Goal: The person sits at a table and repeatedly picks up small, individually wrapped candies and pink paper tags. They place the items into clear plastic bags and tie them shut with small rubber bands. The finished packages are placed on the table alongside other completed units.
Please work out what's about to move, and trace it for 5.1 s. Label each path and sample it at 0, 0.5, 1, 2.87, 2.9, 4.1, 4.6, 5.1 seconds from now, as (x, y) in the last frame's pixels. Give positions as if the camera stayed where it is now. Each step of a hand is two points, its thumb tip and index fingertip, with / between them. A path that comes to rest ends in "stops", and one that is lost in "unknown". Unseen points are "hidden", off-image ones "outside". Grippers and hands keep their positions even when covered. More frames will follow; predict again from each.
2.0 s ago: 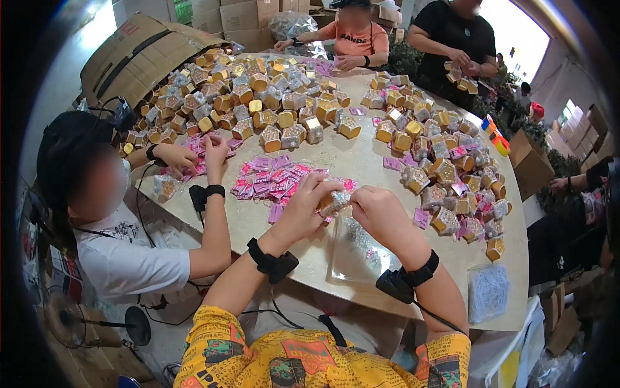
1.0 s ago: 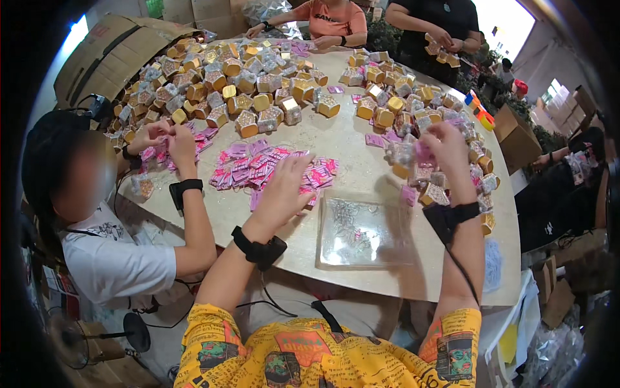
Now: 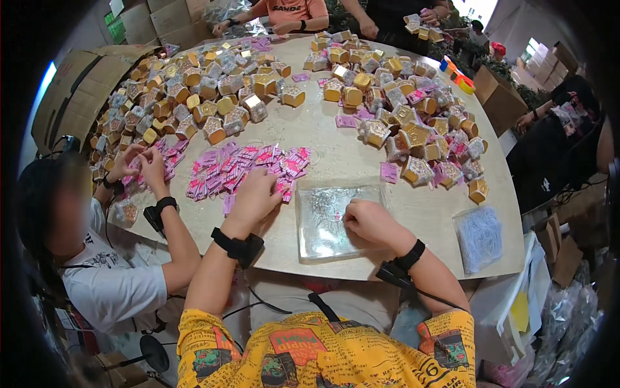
pink paper tag: hidden (252, 166) (269, 176) (345, 206) (342, 205) (356, 201) (361, 218) (378, 179)
left hand: (278, 193)/(271, 189) (255, 151)/(255, 156) (270, 167)/(280, 157) (340, 189)/(339, 188) (339, 188)/(338, 187) (343, 188)/(343, 186) (347, 204)/(355, 192) (349, 198)/(347, 201)
right hand: (350, 222)/(351, 220) (355, 221)/(352, 217) (357, 220)/(354, 218) (355, 198)/(356, 195) (356, 197)/(356, 195) (362, 190)/(355, 189) (362, 202)/(359, 205) (367, 210)/(361, 198)

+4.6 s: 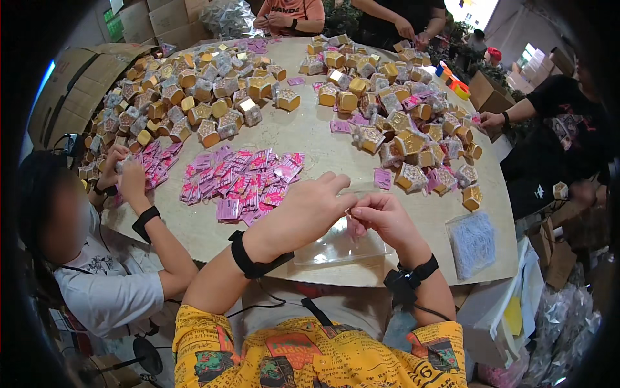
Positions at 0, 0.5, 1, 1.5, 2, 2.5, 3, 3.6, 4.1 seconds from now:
gold and silver house-shaped piece: (250, 112) (250, 112) (250, 112) (241, 101) (300, 148) (292, 168) (290, 173) (292, 174) (309, 172)
pink paper tag: (355, 225) (372, 186) (373, 190) (376, 195) hidden hidden hidden (315, 194) (343, 191)
left hand: (341, 211)/(349, 199) (343, 205)/(341, 207) (278, 126)/(276, 119) (255, 111)/(254, 105) (294, 166)/(296, 135) (284, 184)/(287, 148) (283, 189)/(285, 154) (285, 193)/(286, 156) (302, 185)/(305, 156)
right hand: (356, 209)/(353, 212) (360, 216)/(354, 205) (372, 198)/(369, 193) (378, 207)/(377, 202) (337, 154)/(337, 151) (325, 176)/(326, 172) (325, 179)/(327, 178) (320, 178)/(322, 181) (330, 162)/(331, 171)

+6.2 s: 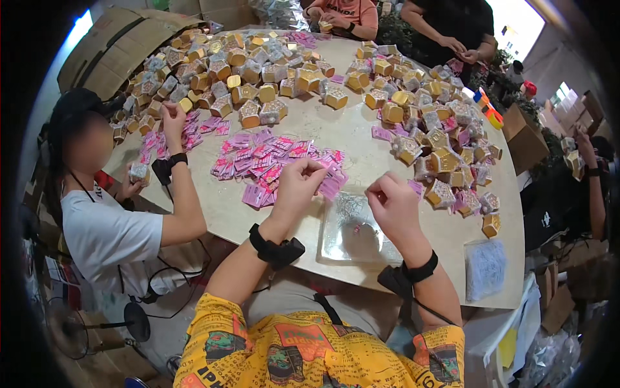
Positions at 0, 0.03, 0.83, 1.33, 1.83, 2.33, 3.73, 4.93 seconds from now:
pink paper tag: (331, 184) (331, 184) (331, 175) (346, 188) (364, 204) hidden hidden (427, 184)
left hand: (326, 170)/(324, 172) (326, 170)/(325, 172) (319, 163)/(319, 158) (341, 178)/(337, 174) (362, 190)/(363, 185) (377, 191)/(387, 178) (394, 185)/(396, 178) (384, 144)/(368, 135)
right hand: (372, 194)/(376, 194) (370, 190)/(374, 190) (344, 188)/(347, 189) (357, 178)/(358, 178) (376, 183)/(373, 178) (390, 184)/(386, 182) (402, 187)/(404, 189) (421, 198)/(424, 193)

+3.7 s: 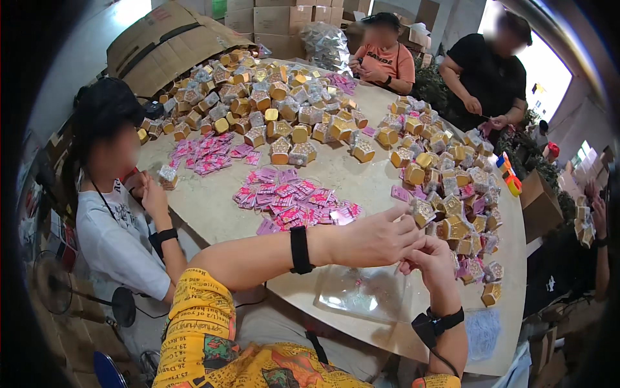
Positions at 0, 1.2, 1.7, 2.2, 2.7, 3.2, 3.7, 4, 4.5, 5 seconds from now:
gold and silver house-shaped piece: (362, 149) (362, 149) (367, 152) (372, 155) (379, 159) (344, 196) (347, 201) (348, 202) (349, 206) (350, 214)
pink paper tag: hidden (431, 250) hidden hidden hidden hidden hidden hidden hidden (372, 257)
left hand: (399, 248)/(402, 241) (398, 206)/(385, 195) (366, 155)/(371, 146) (352, 161)/(355, 154) (362, 134)/(372, 146) (329, 179)/(346, 194) (333, 182)/(348, 198) (335, 184)/(348, 199) (335, 184)/(349, 195) (338, 192)/(352, 201)
right hand: (407, 250)/(408, 252) (423, 263)/(426, 258) (445, 308)/(449, 301) (433, 317)/(436, 312) (418, 249)/(419, 246) (365, 226)/(370, 225) (368, 225)/(369, 222) (368, 227)/(370, 224) (367, 231)/(364, 227) (371, 231)/(374, 237)

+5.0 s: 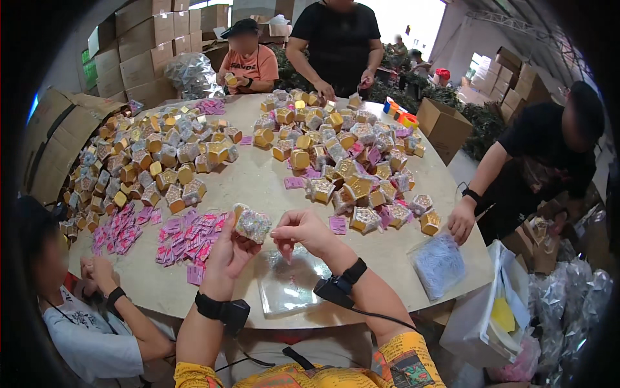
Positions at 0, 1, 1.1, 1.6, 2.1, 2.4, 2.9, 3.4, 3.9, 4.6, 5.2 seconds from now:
gold and silver house-shaped piece: (252, 224) (379, 142) hidden hidden hidden hidden hidden hidden hidden hidden hidden
left hand: (230, 211)/(247, 213) (261, 243)/(260, 232) (264, 263)/(258, 246) (269, 272)/(267, 253) (277, 271)/(275, 254) (292, 272)/(291, 259) (289, 293)/(291, 280) (298, 280)/(297, 272) (297, 264)/(297, 265) (294, 263)/(295, 267) (220, 260)/(217, 261)
right hand: (273, 231)/(280, 234) (373, 166)/(377, 157) (338, 233)/(336, 221) (320, 262)/(320, 259) (312, 268)/(312, 268) (306, 267)/(308, 264) (308, 279)/(307, 278) (306, 276)/(307, 273) (310, 262)/(310, 260) (305, 256)/(304, 253) (262, 244)/(263, 241)

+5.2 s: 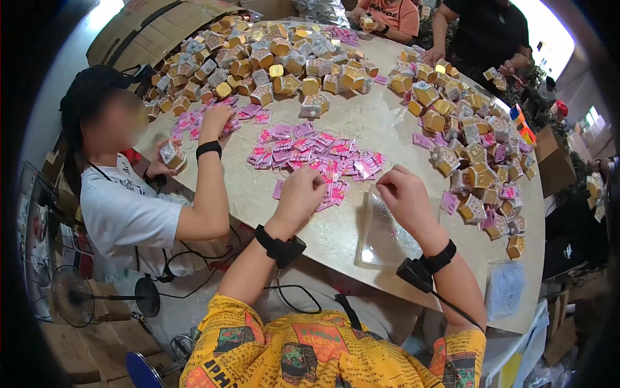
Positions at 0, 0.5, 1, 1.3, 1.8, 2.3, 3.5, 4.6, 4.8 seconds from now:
gold and silver house-shaped piece: (314, 106) (314, 106) (314, 106) (314, 106) (314, 106) (314, 106) (314, 106) (328, 86) (360, 59)
pink paper tag: hidden (353, 183) (378, 188) (396, 192) (423, 235) (437, 227) hidden (474, 212) hidden
left hand: (324, 184)/(319, 184) (353, 175)/(351, 175) (367, 171)/(367, 168) (385, 192)/(389, 188) (415, 227)/(424, 217) (436, 217)/(450, 211) (423, 178)/(415, 181) (328, 89)/(324, 73) (353, 66)/(348, 49)
right hand: (381, 188)/(383, 185) (367, 176)/(370, 177) (381, 169)/(382, 172) (411, 183)/(405, 184) (438, 206)/(436, 209) (457, 215)/(452, 216) (446, 215)/(448, 208) (475, 219)/(478, 213) (473, 212)/(477, 207)

